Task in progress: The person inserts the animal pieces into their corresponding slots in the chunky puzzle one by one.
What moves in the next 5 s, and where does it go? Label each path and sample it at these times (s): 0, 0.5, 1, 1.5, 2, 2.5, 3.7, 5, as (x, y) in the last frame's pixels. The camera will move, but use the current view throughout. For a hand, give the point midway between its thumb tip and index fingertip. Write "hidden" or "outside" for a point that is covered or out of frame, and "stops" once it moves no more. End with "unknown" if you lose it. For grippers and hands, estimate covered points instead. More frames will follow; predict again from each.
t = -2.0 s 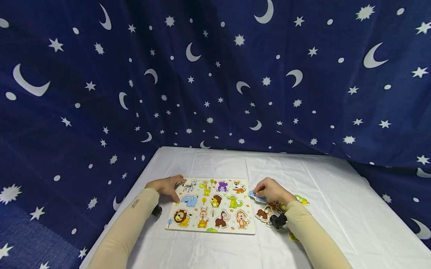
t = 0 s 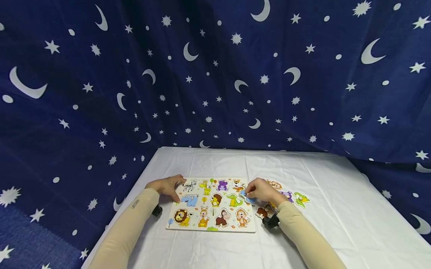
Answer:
blue elephant puzzle piece: (248, 197) (247, 197) (248, 197) (247, 197) (246, 197) (243, 196) (235, 197) (227, 199)
right hand: (252, 198) (252, 198) (251, 199) (251, 199) (250, 199) (247, 199) (240, 199) (230, 199)

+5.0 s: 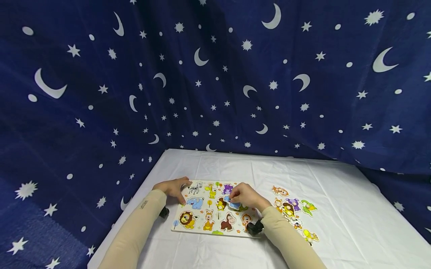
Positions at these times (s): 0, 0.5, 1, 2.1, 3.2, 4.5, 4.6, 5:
blue elephant puzzle piece: (232, 203) (228, 203) (221, 202) (214, 202) (207, 202) (199, 203) stops
right hand: (235, 203) (230, 203) (223, 203) (216, 204) (209, 203) (201, 205) stops

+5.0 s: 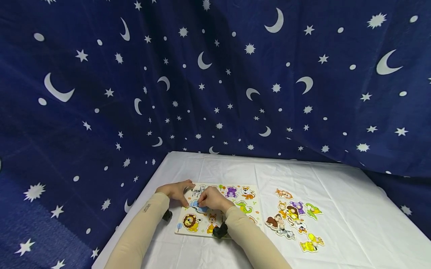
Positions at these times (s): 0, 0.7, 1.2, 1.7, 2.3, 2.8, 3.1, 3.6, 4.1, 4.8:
right hand: (202, 208) (201, 208) (200, 208) (200, 207) (200, 207) (199, 207) (199, 207) (199, 207) (204, 206) (212, 207)

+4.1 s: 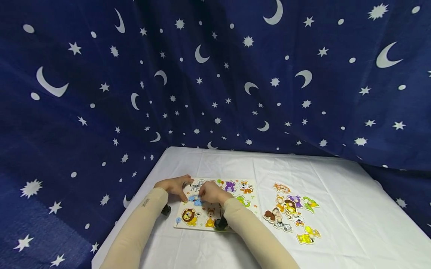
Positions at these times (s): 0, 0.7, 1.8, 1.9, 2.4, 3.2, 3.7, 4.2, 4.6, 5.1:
right hand: (203, 201) (210, 202) (239, 197) (243, 196) (265, 198) (285, 200) (293, 207) stops

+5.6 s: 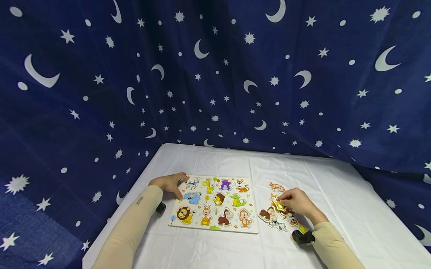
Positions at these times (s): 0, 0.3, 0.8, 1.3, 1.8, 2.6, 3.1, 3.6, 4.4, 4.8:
yellow and brown hedgehog puzzle piece: (279, 203) (277, 202) (273, 202) (266, 201) (261, 200) (256, 201) (251, 200) (248, 200) (244, 200) (243, 200)
right hand: (285, 205) (282, 204) (277, 202) (269, 200) (265, 201) (260, 201) (255, 200) (252, 200) (248, 200) (247, 201)

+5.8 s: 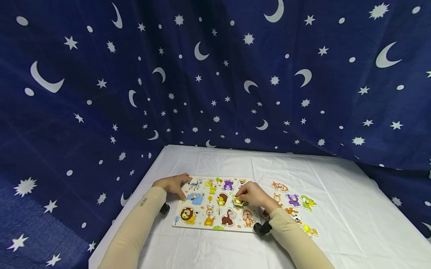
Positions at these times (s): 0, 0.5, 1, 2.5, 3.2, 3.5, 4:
yellow and brown hedgehog puzzle piece: (238, 200) (237, 200) (234, 199) (224, 200) stops
right hand: (242, 201) (241, 201) (237, 200) (228, 200) stops

